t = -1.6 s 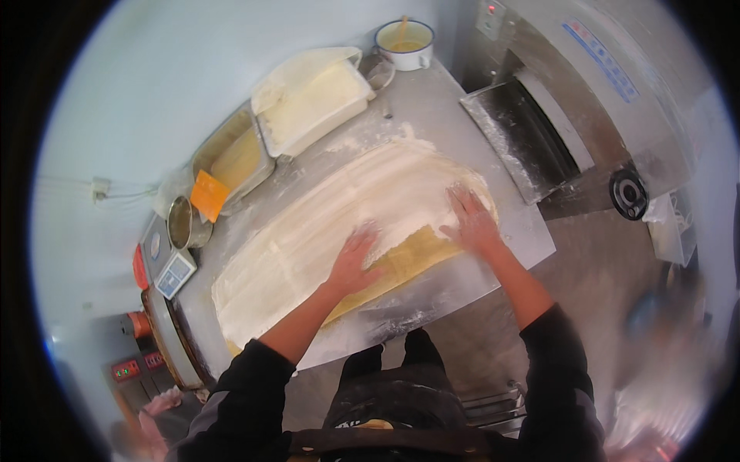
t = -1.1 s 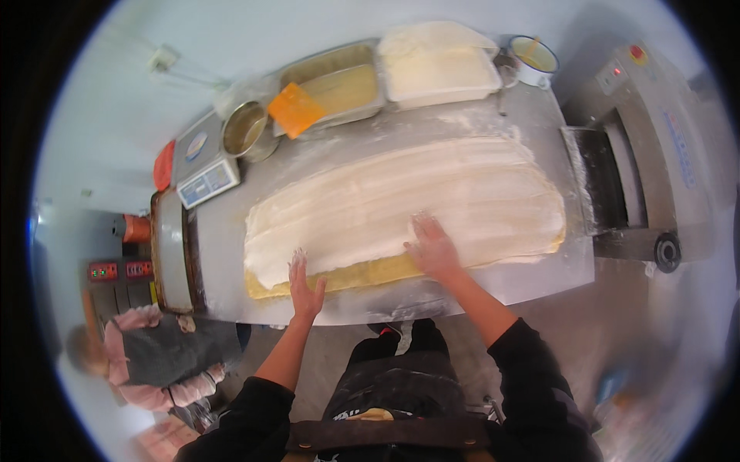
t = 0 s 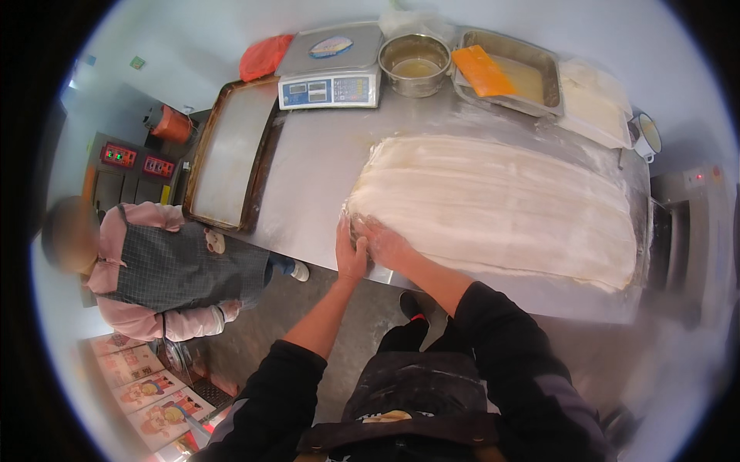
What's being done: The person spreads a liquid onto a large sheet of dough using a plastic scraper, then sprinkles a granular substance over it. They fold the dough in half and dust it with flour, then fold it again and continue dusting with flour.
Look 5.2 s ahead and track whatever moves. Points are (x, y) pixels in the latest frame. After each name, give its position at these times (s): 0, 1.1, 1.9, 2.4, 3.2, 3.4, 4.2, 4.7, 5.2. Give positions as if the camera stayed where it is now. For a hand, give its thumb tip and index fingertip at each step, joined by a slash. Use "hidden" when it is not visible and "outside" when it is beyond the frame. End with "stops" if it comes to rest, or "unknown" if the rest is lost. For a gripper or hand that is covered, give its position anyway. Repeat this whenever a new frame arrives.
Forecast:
large pale yellow dough sheet: (497, 210) (497, 210) (497, 210) (497, 210) (497, 210) (497, 210) (503, 224) (513, 221) (492, 228)
left hand: (364, 239)/(347, 214) (547, 277)/(533, 246) (610, 294)/(613, 259) (540, 252)/(530, 215) (366, 224)/(334, 207) (368, 230)/(342, 212) (406, 238)/(394, 229) (490, 253)/(487, 242) (485, 257)/(478, 239)
right hand: (367, 246)/(356, 232) (560, 285)/(574, 259) (603, 285)/(618, 268) (597, 240)/(614, 224) (383, 222)/(370, 194) (372, 219)/(351, 198) (418, 175)/(411, 174) (526, 210)/(518, 200) (613, 257)/(621, 254)

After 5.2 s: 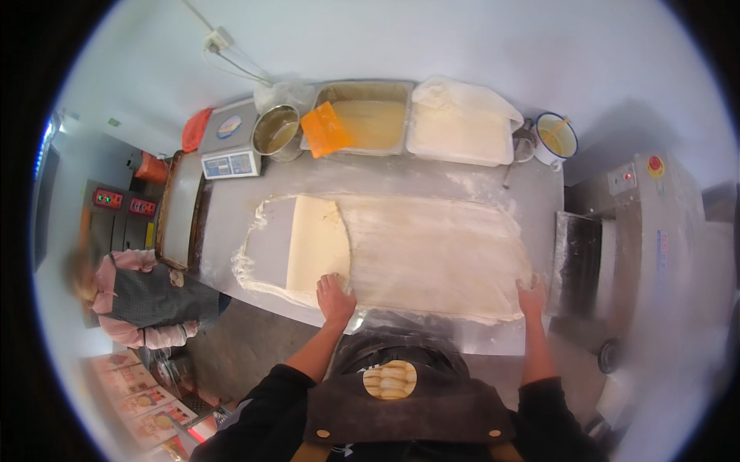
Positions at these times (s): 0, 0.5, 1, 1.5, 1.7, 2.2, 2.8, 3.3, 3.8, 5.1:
large pale yellow dough sheet: (399, 256) (392, 254) (377, 255) (375, 255) (369, 249) (369, 249) (369, 249) (363, 252) (396, 249) (405, 241)
left hand: (349, 291)/(338, 276) (411, 280)/(409, 268) (380, 276)/(387, 276) (369, 278)/(370, 279) (373, 285)/(355, 276) (391, 277)/(361, 251) (332, 271)/(296, 260) (319, 284)/(309, 280) (387, 312)/(379, 302) (456, 316)/(458, 284)
right hand: (520, 281)/(536, 276) (435, 274)/(441, 255) (391, 273)/(389, 264) (418, 244)/(427, 214) (416, 247)/(427, 217) (418, 267)/(429, 238) (309, 249)/(291, 229) (326, 217)/(315, 211) (404, 197)/(396, 196) (441, 203)/(446, 187)

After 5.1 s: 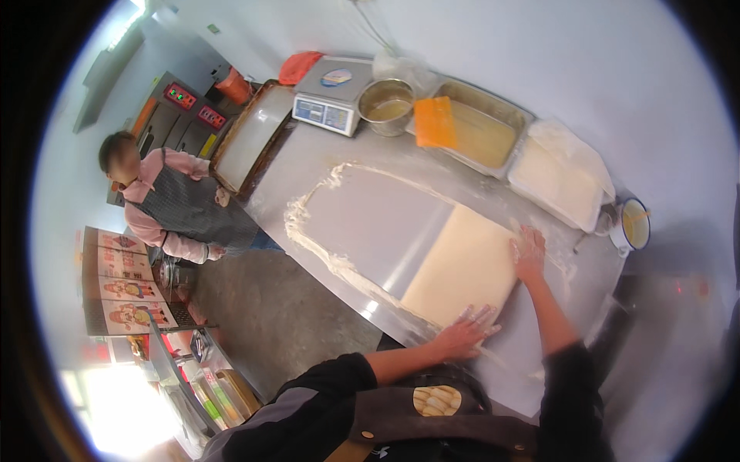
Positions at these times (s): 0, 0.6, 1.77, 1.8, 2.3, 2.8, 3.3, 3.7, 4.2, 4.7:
left hand: (479, 349)/(495, 322) (319, 218)/(289, 214) (336, 197)/(328, 166) (341, 197)/(336, 166) (339, 218)/(332, 185) (346, 247)/(336, 208) (334, 223)/(311, 193) (375, 290)/(361, 244) (383, 266)/(350, 244) (378, 280)/(361, 247)
right hand: (513, 240)/(523, 227) (360, 182)/(370, 157) (344, 229)/(344, 204) (353, 227)/(356, 202) (348, 201)/(353, 177) (350, 236)/(350, 213) (347, 210)/(355, 186) (381, 274)/(365, 253) (367, 269)/(354, 254) (373, 276)/(365, 267)

